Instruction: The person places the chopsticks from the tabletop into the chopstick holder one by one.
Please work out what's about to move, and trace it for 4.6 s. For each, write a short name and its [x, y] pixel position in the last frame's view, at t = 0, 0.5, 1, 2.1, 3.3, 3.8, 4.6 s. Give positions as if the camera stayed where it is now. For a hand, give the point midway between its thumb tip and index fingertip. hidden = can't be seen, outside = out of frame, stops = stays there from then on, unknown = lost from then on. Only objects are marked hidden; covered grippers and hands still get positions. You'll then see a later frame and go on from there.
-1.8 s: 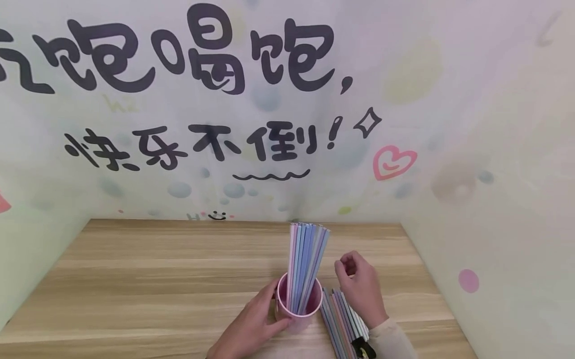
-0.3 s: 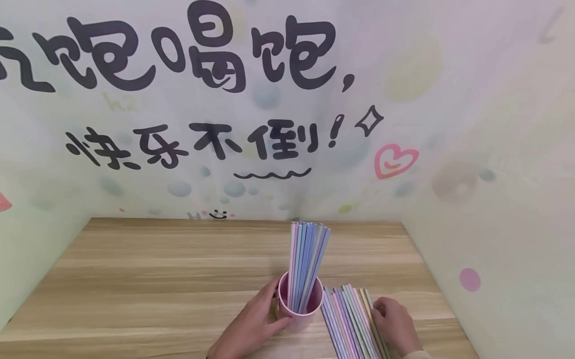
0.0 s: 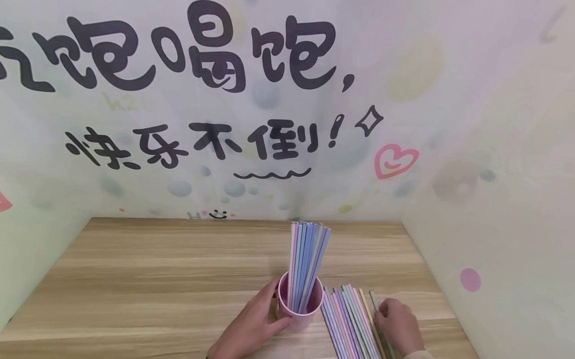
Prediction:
pale green straw: [382, 326] [387, 316] [367, 270] [319, 266] stops
yellow straw: [372, 324] [372, 324] [372, 324] [372, 324] [372, 324] [372, 326] [384, 326]
right hand: [374, 313] [380, 294] [377, 236] [324, 248] [362, 288] [368, 305] [380, 310]

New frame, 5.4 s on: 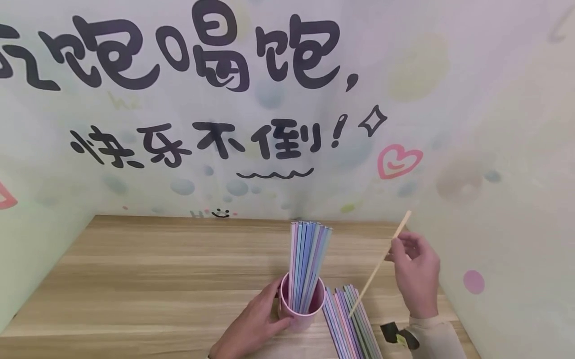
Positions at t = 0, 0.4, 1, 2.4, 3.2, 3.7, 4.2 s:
yellow straw: [379, 264] [359, 245] [327, 259] [318, 269] stops
pinkish white straw: [370, 325] [370, 325] [370, 325] [370, 325] [375, 325] [380, 318] [353, 293]
right hand: [392, 238] [374, 220] [337, 234] [360, 291] [368, 312] [373, 295] [357, 251]

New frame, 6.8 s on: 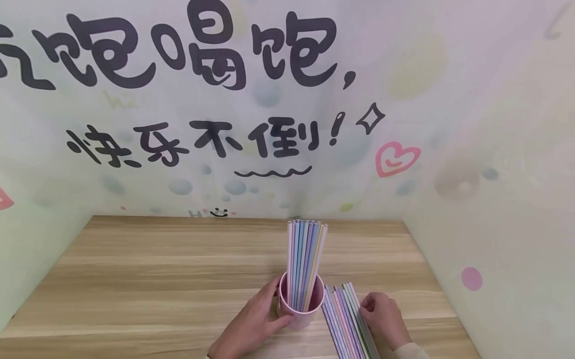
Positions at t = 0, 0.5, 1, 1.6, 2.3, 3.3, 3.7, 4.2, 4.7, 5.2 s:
pink straw: [366, 322] [376, 322] [378, 307] [355, 255] [323, 259] [316, 267] stops
pale green straw: [361, 322] [361, 322] [361, 322] [361, 322] [361, 322] [361, 322] [361, 322] [361, 322] [366, 322] [374, 321]
right hand: [360, 308] [371, 313] [375, 282] [362, 228] [329, 238] [337, 266] [345, 281] [353, 298] [359, 304] [368, 302]

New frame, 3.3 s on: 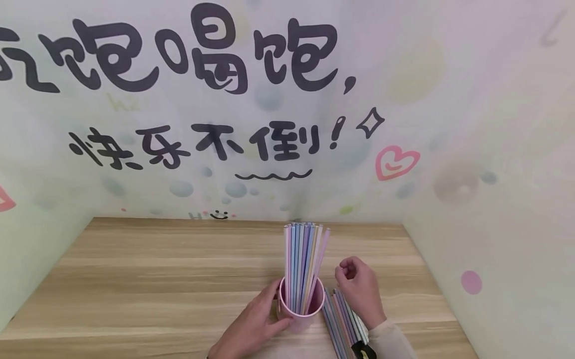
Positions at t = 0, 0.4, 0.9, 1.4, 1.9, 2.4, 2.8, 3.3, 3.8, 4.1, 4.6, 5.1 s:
pale green straw: [361, 325] [361, 325] [361, 325] [366, 325] [374, 324] [376, 306] [361, 272] [338, 254] [318, 268] [319, 269] stops
right hand: [337, 269] [345, 284] [353, 301] [359, 307] [368, 305] [377, 268] [373, 237] [354, 223] [323, 250] [323, 252] [343, 262] [349, 292]

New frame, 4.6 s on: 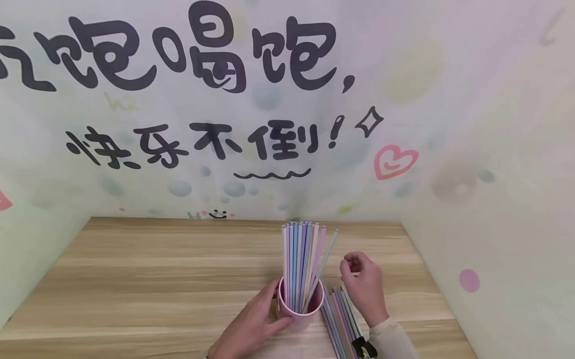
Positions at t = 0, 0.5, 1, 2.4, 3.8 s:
pale green straw: [357, 324] [357, 324] [357, 323] [363, 272] [314, 267]
right hand: [342, 261] [348, 291] [351, 306] [372, 239] [329, 254]

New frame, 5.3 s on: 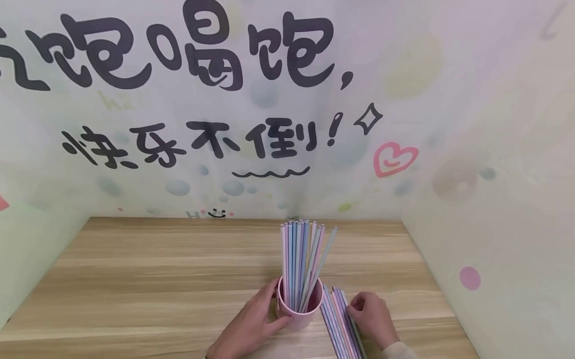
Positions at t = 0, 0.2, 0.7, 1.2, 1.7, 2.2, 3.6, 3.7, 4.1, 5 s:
pale green straw: [354, 324] [357, 325] [369, 326] [379, 306] [370, 256] [331, 260] [319, 271] stops
right hand: [349, 307] [350, 310] [363, 307] [386, 265] [386, 224] [345, 229] [343, 271] [344, 275] [345, 290] [348, 309]

